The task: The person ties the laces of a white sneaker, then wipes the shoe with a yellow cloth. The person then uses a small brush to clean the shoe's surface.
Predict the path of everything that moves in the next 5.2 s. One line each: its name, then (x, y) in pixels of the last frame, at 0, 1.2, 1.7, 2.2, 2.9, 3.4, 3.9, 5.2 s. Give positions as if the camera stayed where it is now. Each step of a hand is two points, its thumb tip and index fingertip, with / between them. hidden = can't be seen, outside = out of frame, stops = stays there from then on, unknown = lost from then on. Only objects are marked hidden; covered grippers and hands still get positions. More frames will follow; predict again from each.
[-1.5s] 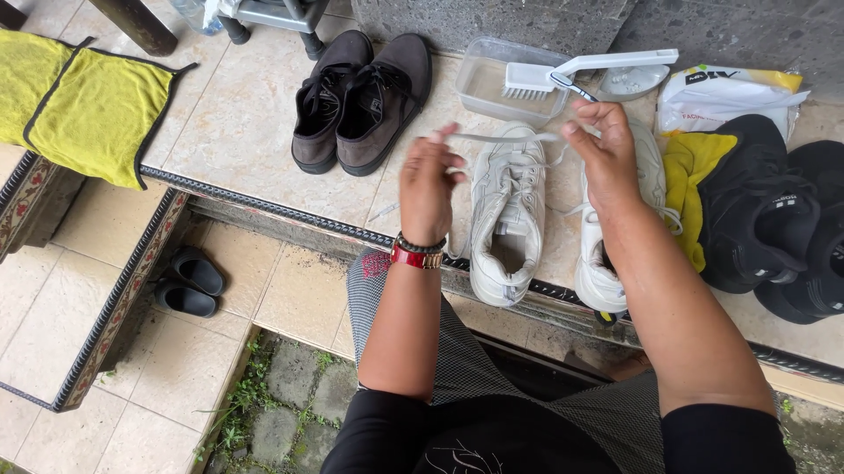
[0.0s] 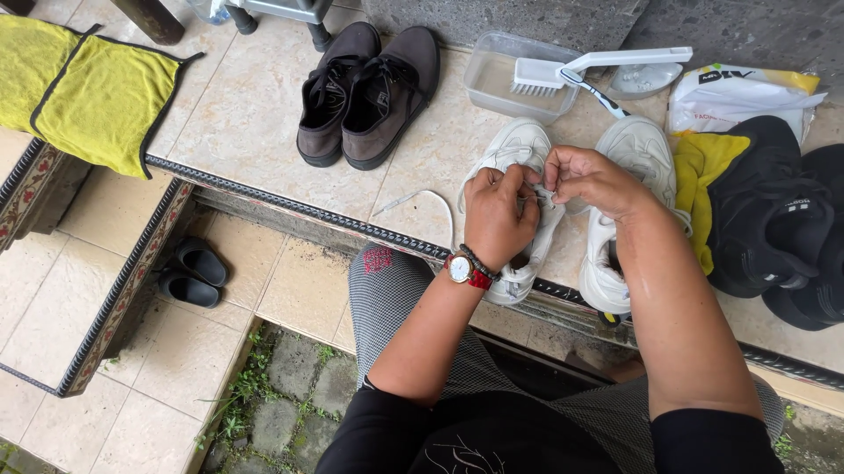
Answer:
left hand: (532, 200)/(533, 181) (534, 204)/(535, 169) (494, 178)/(504, 169) (485, 178)/(489, 172) (509, 171)/(502, 167) (525, 184)/(528, 177) (505, 214)/(508, 172) (527, 197)/(519, 175)
right hand: (555, 203)/(548, 184) (573, 153)/(580, 137) (553, 203)/(543, 187) (587, 135)/(579, 130) (550, 197)/(546, 187) (581, 158)/(569, 151) (555, 194)/(548, 178) (585, 144)/(575, 123)

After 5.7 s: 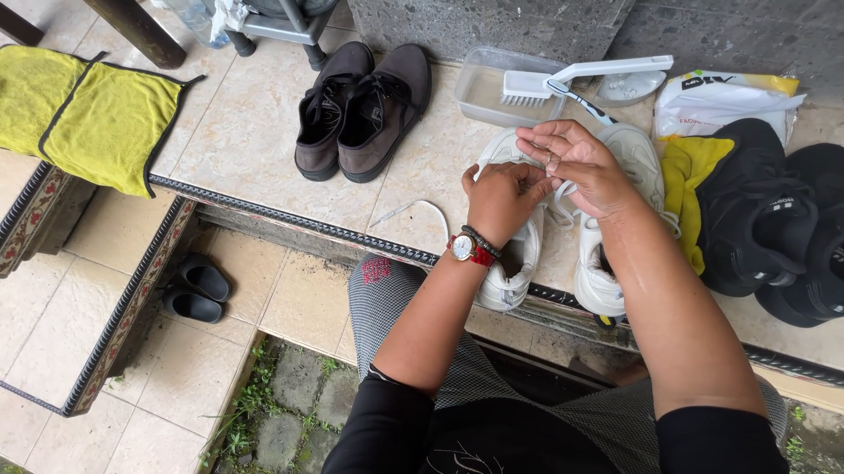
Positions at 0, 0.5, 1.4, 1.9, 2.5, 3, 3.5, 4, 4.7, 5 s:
white shoelace: (546, 199) (543, 200) (523, 190) (507, 190) (500, 197) stops
left hand: (557, 182)/(540, 185) (542, 171)/(531, 179) (502, 221)/(488, 192) (478, 206)/(481, 210) (480, 208)/(483, 212) (492, 216)/(487, 209) (477, 202)/(480, 204) (376, 191)/(381, 188) (439, 190)/(444, 194) (384, 190)/(390, 190)
right hand: (548, 168)/(540, 128) (533, 170)/(527, 149) (558, 136)/(561, 129) (519, 203)/(518, 185) (509, 213)/(508, 197) (506, 216)/(507, 197) (503, 206)/(508, 194) (522, 181)/(524, 174) (523, 189)/(525, 188) (526, 185)/(528, 181)

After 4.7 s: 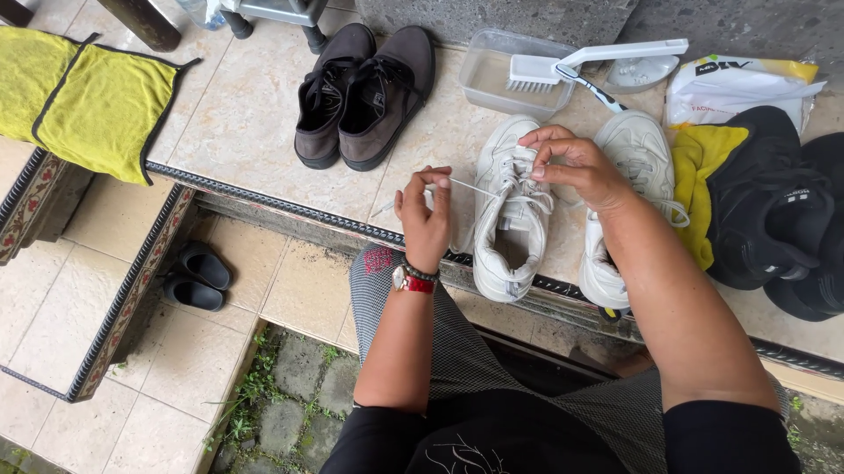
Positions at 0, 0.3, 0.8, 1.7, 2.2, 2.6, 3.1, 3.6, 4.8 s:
left hand: (445, 178)/(449, 182) (387, 177)/(394, 178) (502, 199)/(503, 196) (490, 202)/(489, 201) (479, 201)/(478, 206) (494, 204)/(480, 194) (500, 211)/(490, 196) (493, 194)/(493, 193) (426, 108)/(429, 98)
right hand: (530, 177)/(533, 176) (534, 173)/(536, 169) (534, 184)/(543, 142) (547, 194)/(539, 175) (531, 207)/(536, 177) (533, 220)/(538, 171) (541, 225)/(538, 172) stops

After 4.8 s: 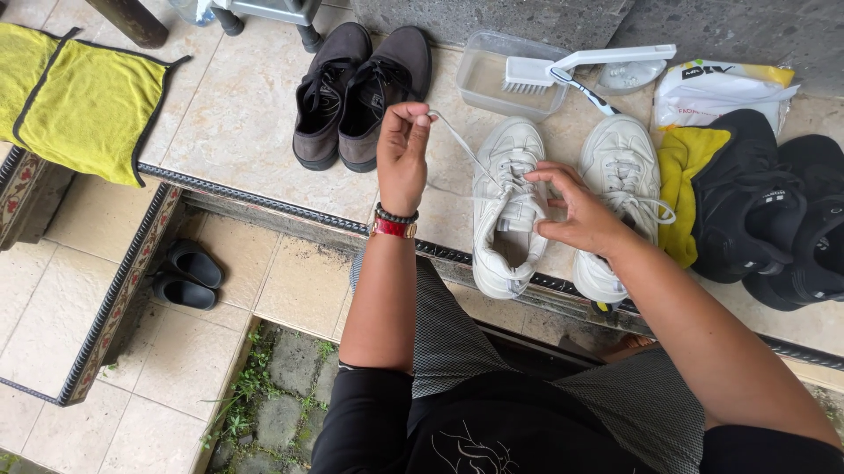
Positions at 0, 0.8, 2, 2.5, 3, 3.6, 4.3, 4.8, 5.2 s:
white shoelace: (498, 179) (504, 179) (515, 176) (529, 184) (509, 165) (539, 182) (520, 185) (528, 193) (529, 194)
left hand: (424, 116)/(427, 106) (465, 160)/(464, 164) (518, 156)/(511, 153) (534, 186)/(530, 184) (437, 140)/(439, 142) (544, 183)/(540, 174) (509, 182)/(517, 181) (528, 206)/(523, 207) (527, 208)/(522, 213)
right hand: (538, 228)/(526, 177) (536, 227)/(525, 179) (532, 211)/(531, 175) (540, 195)/(542, 198) (563, 176)/(562, 182) (546, 189)/(553, 178) (530, 212)/(536, 201) (551, 205)/(546, 202) (547, 208)/(544, 204)

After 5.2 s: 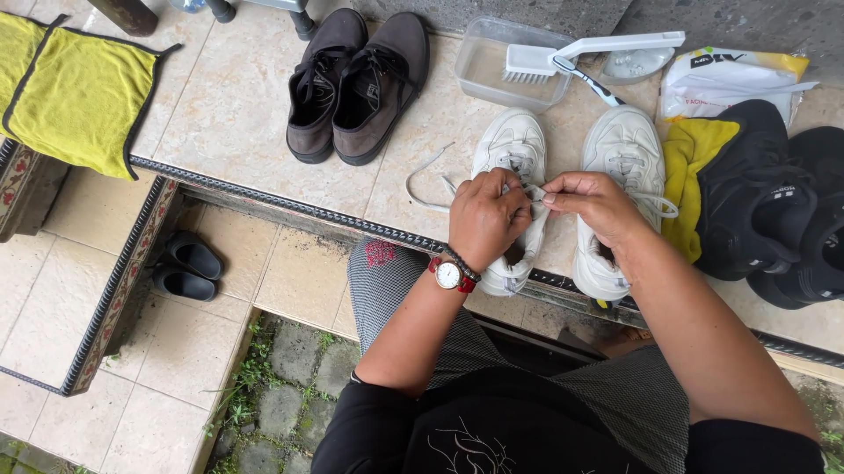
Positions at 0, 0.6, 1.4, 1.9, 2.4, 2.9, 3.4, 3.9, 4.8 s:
left hand: (526, 201)/(521, 206) (526, 196)/(520, 205) (533, 199)/(525, 198) (533, 196)/(523, 198) (534, 199)/(508, 203) (492, 189)/(496, 194) (480, 194)/(483, 182) (505, 189)/(518, 175) (502, 212)/(499, 192)
right hand: (547, 200)/(544, 196) (548, 199)/(541, 197) (573, 173)/(570, 171) (580, 177)/(585, 155) (560, 177)/(557, 181) (570, 176)/(572, 170) (540, 211)/(543, 206) (567, 187)/(568, 177) (544, 211)/(542, 197)

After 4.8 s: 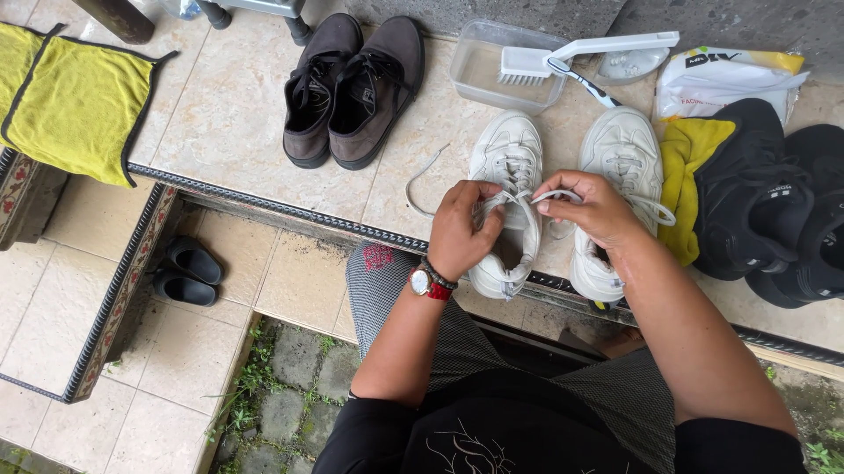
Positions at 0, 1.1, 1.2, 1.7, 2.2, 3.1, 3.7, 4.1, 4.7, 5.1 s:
left hand: (500, 212)/(497, 193) (468, 194)/(469, 197) (467, 193)/(468, 196) (490, 214)/(483, 203) (482, 215)/(476, 217) (488, 209)/(480, 205) (502, 237)/(500, 209) (506, 207)/(508, 201) (496, 211)/(490, 187) (493, 209)/(477, 201)
right hand: (542, 211)/(540, 197) (550, 208)/(550, 199) (556, 204)/(557, 192) (531, 223)/(536, 192) (536, 234)/(529, 206) (508, 213)/(515, 163) (524, 216)/(522, 173) (520, 224)/(519, 170) (524, 207)/(525, 173) (549, 196)/(550, 204)

